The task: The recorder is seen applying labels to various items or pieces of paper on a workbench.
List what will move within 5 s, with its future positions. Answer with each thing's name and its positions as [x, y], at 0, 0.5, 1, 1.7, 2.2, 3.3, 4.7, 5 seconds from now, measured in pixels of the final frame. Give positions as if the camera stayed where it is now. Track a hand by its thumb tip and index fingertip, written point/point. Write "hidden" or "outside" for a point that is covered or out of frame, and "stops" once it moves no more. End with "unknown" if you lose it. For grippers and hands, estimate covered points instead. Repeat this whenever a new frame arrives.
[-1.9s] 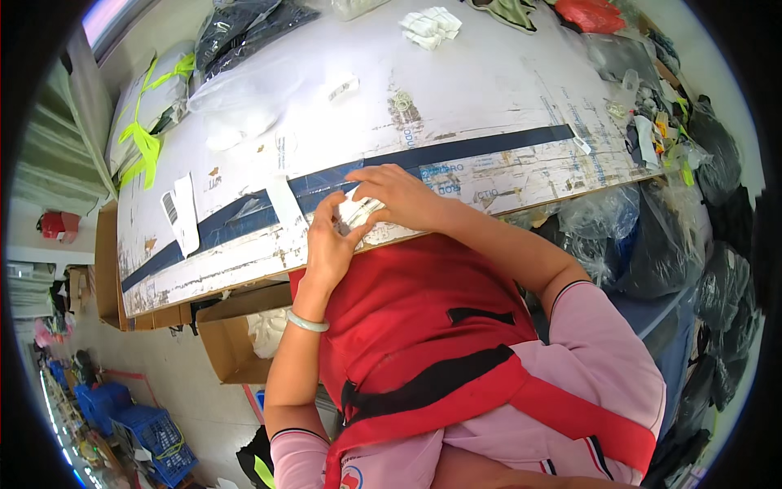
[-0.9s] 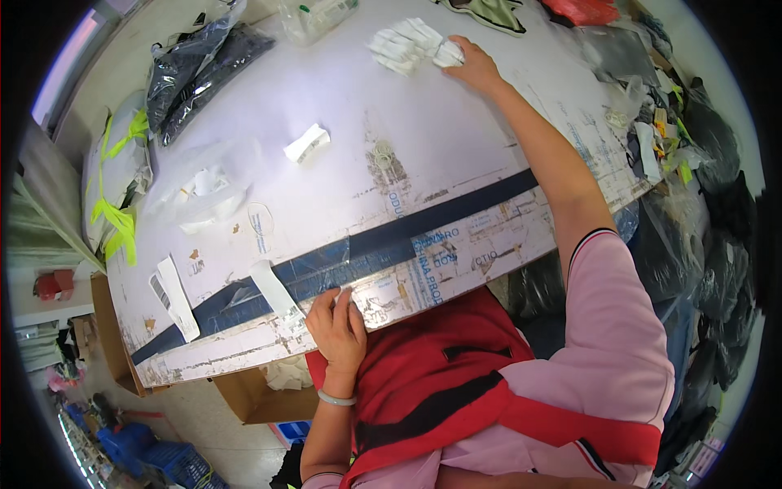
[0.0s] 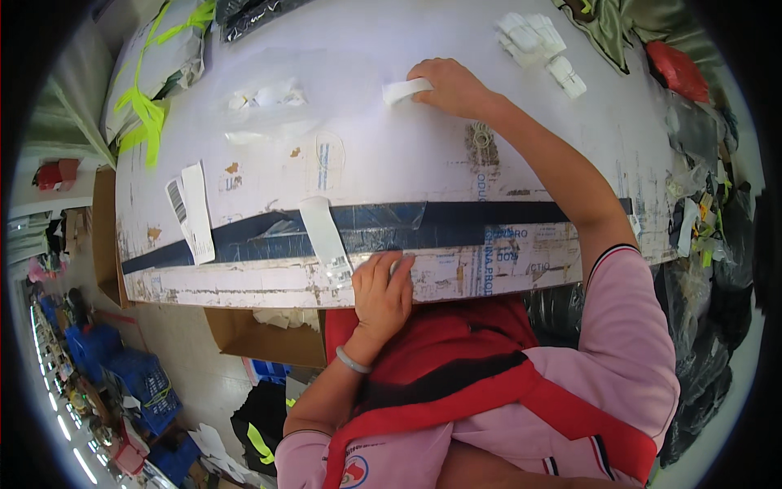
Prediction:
stack of plain white tags: [407, 90] [394, 156] stops
plastic-wrapped pack of labels: outside outside hidden hidden outside outside [404, 319] [404, 313]
right hand: [420, 99]/[411, 79] [413, 148]/[405, 116] outside outside outside outside [418, 290]/[395, 261] [426, 285]/[400, 262]

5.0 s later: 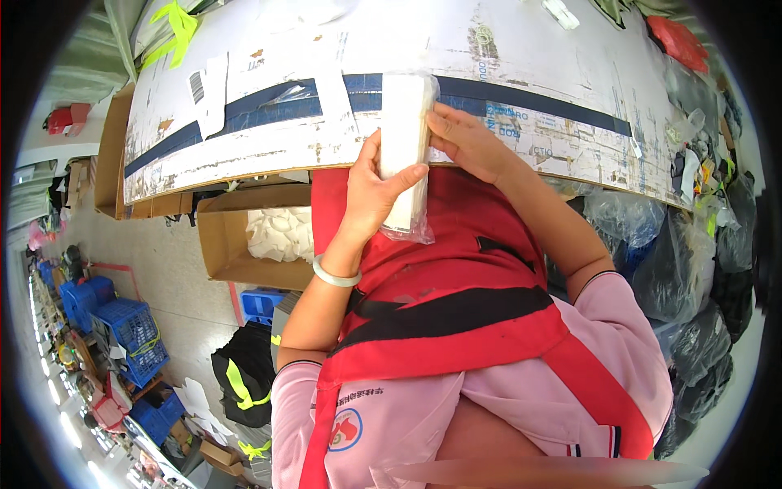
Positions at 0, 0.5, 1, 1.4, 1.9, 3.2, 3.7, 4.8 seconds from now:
plastic-wrapped pack of labels: [406, 155] [425, 146] [424, 138] [420, 150] [405, 138] outside hidden hidden
left hand: [425, 167]/[401, 131] [438, 169]/[411, 125] [437, 183]/[417, 137] [429, 188]/[410, 144] [427, 167]/[409, 127] [412, 169]/[421, 154] [408, 173]/[418, 157] [419, 186]/[429, 165]
right hand: [429, 114]/[404, 110] [432, 129]/[420, 117] [432, 154]/[428, 104] [439, 167]/[450, 133] [430, 151]/[423, 107] outside outside outside

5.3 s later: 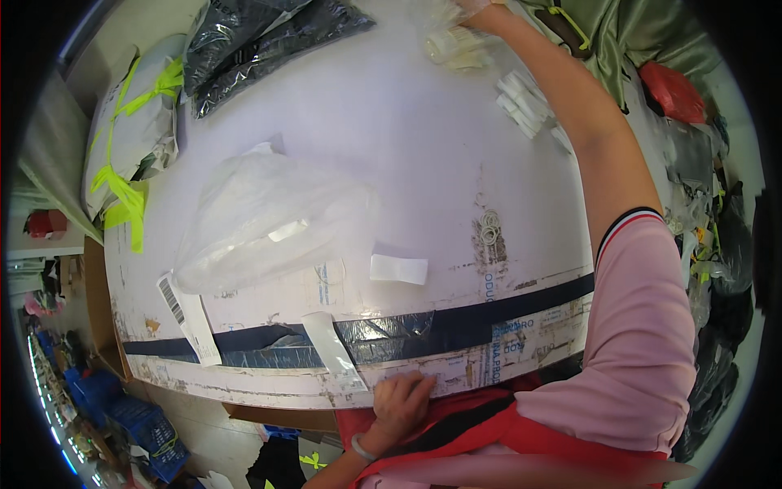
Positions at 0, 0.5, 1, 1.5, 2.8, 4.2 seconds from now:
bundle of barcode sticker strips: hidden [488, 25] [504, 57] [492, 330] [405, 421] [370, 411]
clear plastic bag of label packs: [452, 39] [470, 41] [461, 56] [461, 56] hidden hidden
left hand: [424, 389]/[432, 379] [426, 385]/[434, 377] [424, 379]/[431, 371] [429, 372]/[434, 355] [384, 414]/[418, 400] [341, 402]/[368, 388]
right hand: [454, 20]/outside [492, 27]/[482, 13] [523, 81]/[513, 54] [510, 350]/[517, 359] [388, 409]/[377, 387] [400, 436]/[402, 433]

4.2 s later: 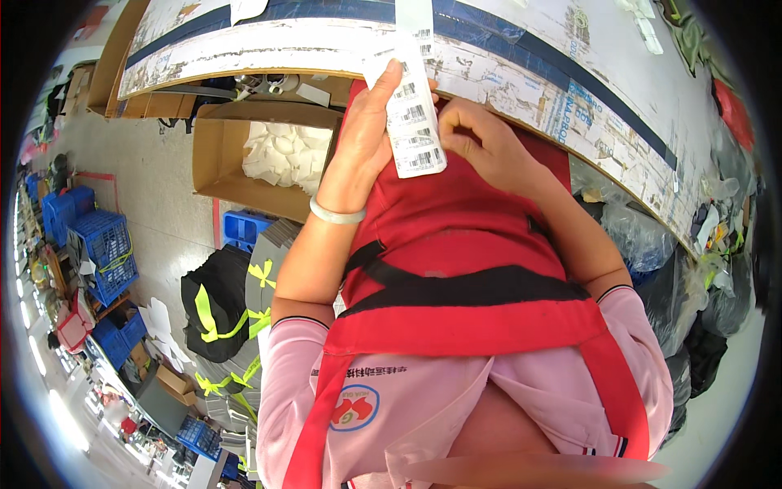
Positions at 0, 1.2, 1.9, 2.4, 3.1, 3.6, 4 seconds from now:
stack of plain white tags: outside outside [527, 8] [494, 12] [482, 49] [474, 55] [484, 62]
bundle of barcode sticker strips: [407, 112] [327, 17] [326, 12] [329, 5] stops
left hand: [388, 66]/[422, 75] outside outside [431, 38]/[427, 26] [458, 39]/[475, 44] [456, 49]/[464, 46] [471, 57]/[474, 51]
right hand: [444, 139]/[449, 136] [471, 9]/[467, 5] [526, 16]/[535, 1] [502, 24]/[507, 2] [496, 60]/[503, 55] [516, 12]/[519, 15] outside

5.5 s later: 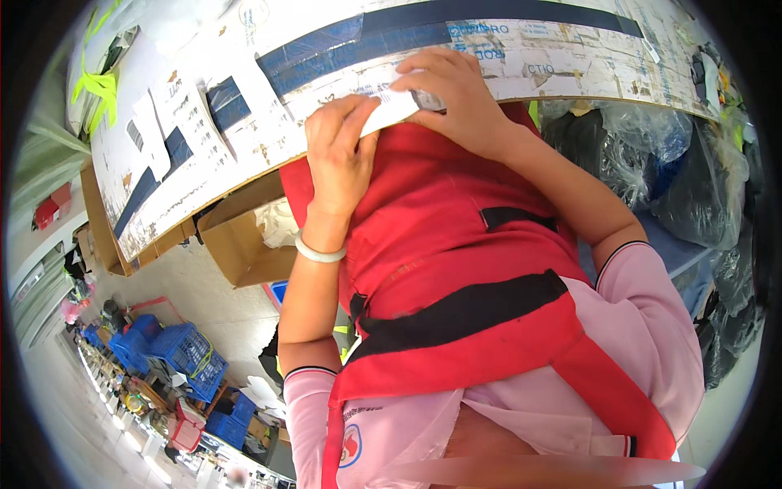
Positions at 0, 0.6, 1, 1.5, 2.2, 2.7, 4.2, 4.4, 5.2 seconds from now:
stack of plain white tags: [389, 109] [382, 122] [380, 138] [381, 161] [364, 150] [360, 146] [376, 145] [361, 121] [359, 121]
left hand: [375, 127]/[375, 103] [367, 139]/[367, 115] [373, 143]/[365, 118] [376, 172]/[390, 145] [353, 157]/[378, 131] [324, 147]/[363, 124] [371, 152]/[366, 127] [354, 126]/[352, 111] [365, 137]/[351, 88]
right hand: [411, 115]/[400, 80] [417, 127]/[398, 106] [416, 135]/[399, 113] [411, 125]/[402, 142] [397, 109]/[383, 127] [402, 96]/[388, 117] [411, 139]/[412, 129] [390, 107]/[398, 102] [405, 118]/[389, 77]

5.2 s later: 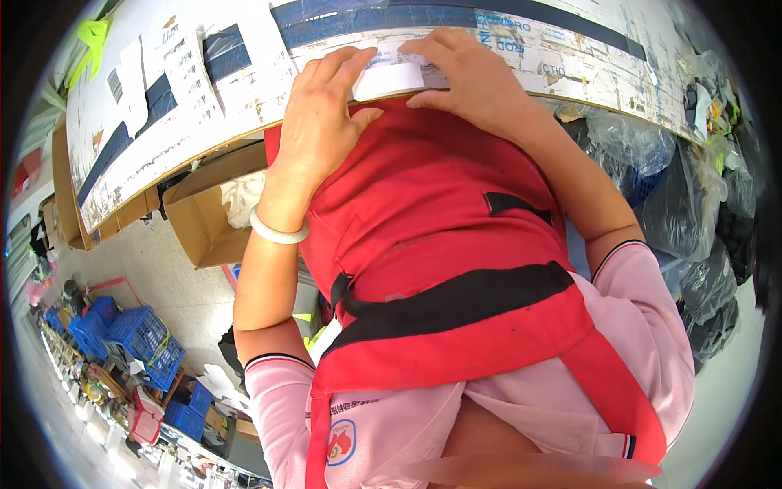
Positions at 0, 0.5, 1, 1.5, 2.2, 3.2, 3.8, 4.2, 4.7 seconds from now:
bundle of barcode sticker strips: [191, 78] [191, 78] [191, 78] [191, 78] [214, 72] [278, 61] [263, 59] [260, 54] [246, 61]
mostly peeled sticker backing strip: [265, 46] [265, 46] [272, 25] [337, 64] [369, 49] [377, 68] [373, 71] [367, 78] [363, 90]
left hand: [373, 105]/[371, 51] [362, 87]/[343, 51] [294, 58]/[269, 35] [331, 86]/[303, 39] [233, 59]/[203, 56] [305, 53]/[230, 40] [275, 52]/[226, 41] [287, 60]/[227, 39] [285, 80]/[230, 52]
right hand: [418, 92]/[409, 48] [424, 98]/[416, 54] [415, 69]/[407, 43] [355, 62]/[359, 70] [388, 74]/[384, 69] [394, 91]/[403, 93] [393, 95]/[397, 94] [387, 104]/[391, 99] [385, 105]/[394, 105]

